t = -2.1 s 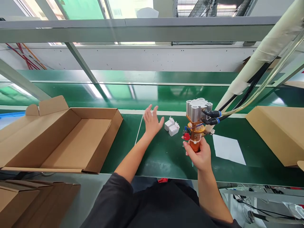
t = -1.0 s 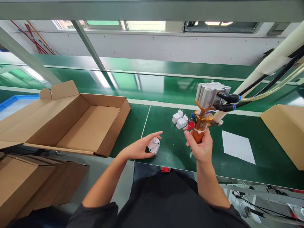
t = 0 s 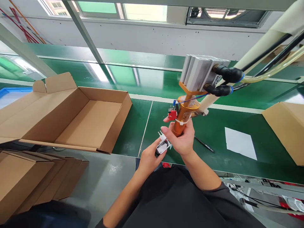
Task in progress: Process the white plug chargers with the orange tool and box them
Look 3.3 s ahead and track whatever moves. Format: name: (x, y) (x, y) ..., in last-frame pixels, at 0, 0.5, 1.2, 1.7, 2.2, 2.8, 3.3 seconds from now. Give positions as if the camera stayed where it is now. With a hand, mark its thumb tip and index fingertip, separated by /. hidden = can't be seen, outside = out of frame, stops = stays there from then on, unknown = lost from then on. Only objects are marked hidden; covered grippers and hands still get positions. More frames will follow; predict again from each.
orange pneumatic dispensing tool: (188, 103) (182, 103) (183, 104) (184, 103) (185, 103) (207, 105) (210, 111)
white plug charger: (163, 145) (159, 151) (160, 151) (165, 150) (166, 150) (159, 139) (159, 142)
left hand: (164, 150)/(163, 140) (162, 155)/(162, 147) (164, 155)/(164, 150) (172, 153)/(166, 144) (173, 153)/(167, 145) (162, 139)/(162, 134) (161, 142)/(160, 134)
right hand: (162, 128)/(172, 122) (160, 127)/(164, 127) (154, 129)/(164, 125) (159, 128)/(164, 127) (158, 128)/(164, 124) (181, 123)/(189, 120) (189, 126)/(194, 123)

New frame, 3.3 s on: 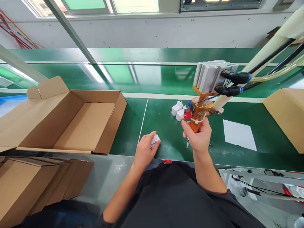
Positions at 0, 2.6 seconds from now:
left hand: (157, 140)/(156, 132) (113, 140)/(112, 124)
right hand: (182, 122)/(187, 119) (156, 122)/(158, 112)

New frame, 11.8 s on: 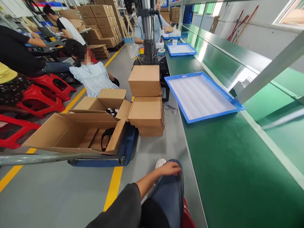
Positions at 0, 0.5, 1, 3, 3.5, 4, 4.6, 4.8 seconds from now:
cardboard box full of chargers: (146, 112) (144, 111) (144, 110) (155, 141) outside outside outside hidden
left hand: (172, 156)/(172, 158) (132, 118)/(129, 125) (134, 119)/(131, 123) unknown

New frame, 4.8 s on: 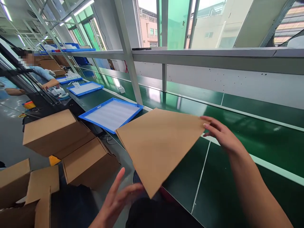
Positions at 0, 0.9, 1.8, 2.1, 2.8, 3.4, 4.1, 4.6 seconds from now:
cardboard box full of chargers: (156, 147) (149, 139) (148, 136) stops
small bunch of white chargers: hidden (173, 128) (173, 128) (175, 129) (199, 126) (223, 151) (228, 151) (228, 151)
left hand: (120, 222)/(105, 166) (93, 101)/(95, 110) (155, 165)/(161, 160) (155, 164)/(159, 158) (154, 162)/(158, 155) (154, 161)/(158, 155) (157, 159)/(162, 146) (161, 155)/(168, 140)
right hand: (204, 122)/(201, 115) (178, 131)/(175, 127) (175, 138)/(173, 133) (177, 134)/(174, 133) (203, 123)/(204, 121) (223, 146)/(223, 147) (167, 146)/(169, 133) (171, 142)/(174, 128)

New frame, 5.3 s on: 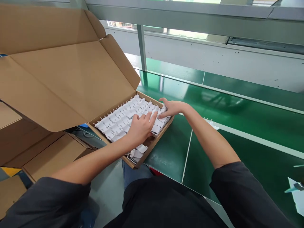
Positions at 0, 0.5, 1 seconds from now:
row of white chargers: (160, 122) (195, 134) (200, 135)
left hand: (148, 130)/(156, 112) (179, 135)/(198, 123) (179, 125)/(187, 114)
right hand: (158, 119)/(159, 101) (197, 131)/(207, 116) (217, 136)/(226, 127)

